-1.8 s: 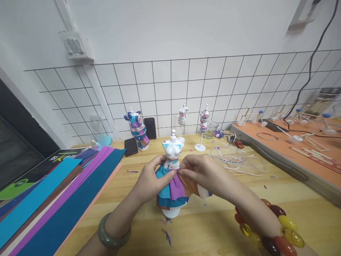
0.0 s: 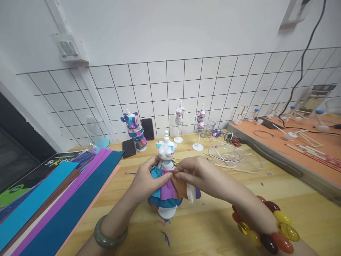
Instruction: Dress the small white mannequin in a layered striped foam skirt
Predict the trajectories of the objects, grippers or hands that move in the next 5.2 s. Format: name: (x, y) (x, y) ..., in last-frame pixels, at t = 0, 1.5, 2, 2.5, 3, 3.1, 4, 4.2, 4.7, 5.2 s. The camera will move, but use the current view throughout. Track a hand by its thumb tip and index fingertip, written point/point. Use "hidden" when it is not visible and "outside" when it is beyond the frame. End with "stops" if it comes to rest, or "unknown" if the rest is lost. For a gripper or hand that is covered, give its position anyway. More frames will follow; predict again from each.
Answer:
left hand: (172, 172)/(171, 160) (171, 173)/(171, 162) (164, 161)/(171, 152) (171, 169)/(169, 156) (170, 169)/(169, 155) (170, 170)/(169, 155) (172, 171)/(170, 157) (171, 170)/(172, 158) (170, 171)/(169, 157) (165, 173)/(167, 156)
right hand: (179, 175)/(178, 181) (175, 175)/(177, 169) (176, 174)/(172, 172) (178, 174)/(176, 175) (177, 175)/(177, 181) (177, 175)/(175, 180) (176, 175)/(178, 178) (175, 174)/(179, 178) (176, 177)/(179, 180) (174, 179)/(179, 184)

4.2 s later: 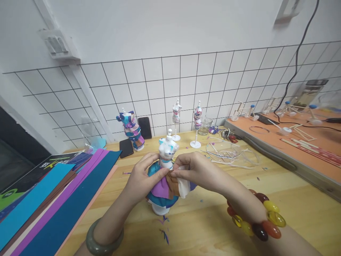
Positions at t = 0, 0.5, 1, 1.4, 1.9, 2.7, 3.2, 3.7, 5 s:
multicolored striped skirt layer: (170, 187) (169, 188) (168, 191) (170, 191) (172, 190) (171, 191) (172, 192) stops
left hand: (168, 168)/(168, 156) (167, 170)/(166, 156) (162, 172)/(164, 155) (162, 172)/(165, 155) (167, 174)/(169, 155) (167, 176)/(169, 154) (167, 177)/(169, 156) (168, 178)/(170, 156) (170, 183)/(173, 157)
right hand: (172, 173)/(176, 176) (173, 176)/(176, 178) (171, 178)/(177, 183) (173, 178)/(174, 184) (173, 176)/(178, 184) (175, 178)/(175, 183) (173, 177)/(180, 184) (175, 178)/(176, 186) (174, 176)/(179, 180)

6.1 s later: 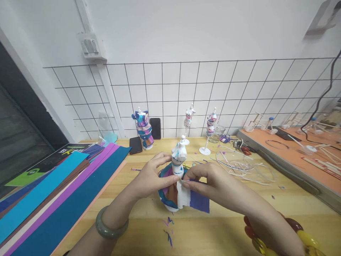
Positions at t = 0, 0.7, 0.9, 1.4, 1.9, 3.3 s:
right hand: (186, 183)/(185, 190) (185, 178)/(188, 184) (184, 178)/(189, 184) (187, 176)/(189, 181) (187, 177)/(186, 183) (183, 176)/(184, 180)

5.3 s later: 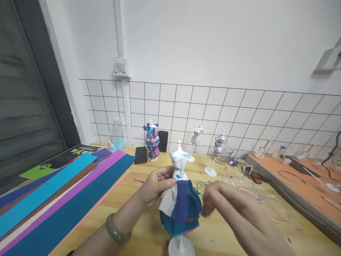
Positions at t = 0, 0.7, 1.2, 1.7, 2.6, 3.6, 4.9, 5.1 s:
small white mannequin with blue marks: (180, 175) (185, 179) (186, 179) (186, 180) (187, 180) (189, 183) (186, 179) (187, 179)
multicolored striped skirt layer: (180, 199) (183, 206) (184, 207) (186, 209) (185, 207) (186, 209) (183, 203) (184, 203)
left hand: (177, 181)/(182, 170) (187, 188)/(184, 169) (188, 190)/(184, 169) (188, 190)/(185, 170) (187, 190)/(187, 169) (191, 193)/(194, 175) (188, 190)/(189, 171) (188, 191)/(190, 170)
right hand: (215, 213)/(210, 220) (192, 196)/(192, 205) (192, 196)/(191, 207) (192, 192)/(191, 197) (192, 198)/(189, 200) (191, 193)/(194, 194) (191, 189)/(190, 195) (190, 189)/(191, 193)

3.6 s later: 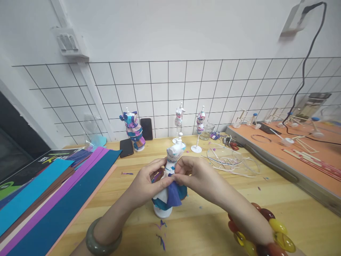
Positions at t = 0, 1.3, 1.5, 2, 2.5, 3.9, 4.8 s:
small white mannequin with blue marks: (171, 167) (168, 164) (168, 164) (155, 152) (143, 147) (100, 140) (176, 178)
multicolored striped skirt layer: (170, 193) (167, 188) (167, 188) (157, 171) (148, 165) (109, 162) (171, 202)
thin roll of white tape: hidden hidden hidden hidden hidden (156, 177) (202, 170)
left hand: (173, 177)/(175, 158) (170, 174)/(171, 155) (170, 175)/(171, 154) (157, 160)/(155, 147) (147, 154)/(145, 140) (104, 148)/(112, 130) (171, 187)/(184, 175)
right hand: (174, 177)/(176, 177) (173, 172)/(173, 178) (173, 173)/(174, 176) (189, 154)/(191, 158) (186, 166)/(183, 168) (163, 183)/(161, 190) (218, 169)/(218, 175)

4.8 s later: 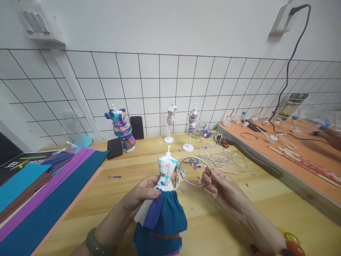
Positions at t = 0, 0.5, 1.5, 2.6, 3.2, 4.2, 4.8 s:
small white mannequin with blue marks: (166, 183) (168, 189) (170, 192) (171, 195) (168, 189) (173, 191) (180, 206)
multicolored striped skirt layer: (160, 212) (161, 218) (160, 218) (161, 219) (160, 212) (168, 217) (171, 241)
thin roll of white tape: (194, 171) (199, 172) (202, 188) (201, 216) (202, 209) hidden hidden
left hand: (160, 194)/(175, 178) (160, 200)/(177, 186) (164, 203)/(178, 193) (167, 204)/(176, 200) (165, 197)/(174, 192) (169, 201)/(182, 192) (172, 222)/(190, 207)
right hand: (210, 171)/(210, 176) (217, 171)/(216, 179) (203, 180)/(207, 190) (192, 197)/(189, 204) (196, 193)/(196, 197) (194, 206)/(196, 212) (199, 193)/(200, 199)

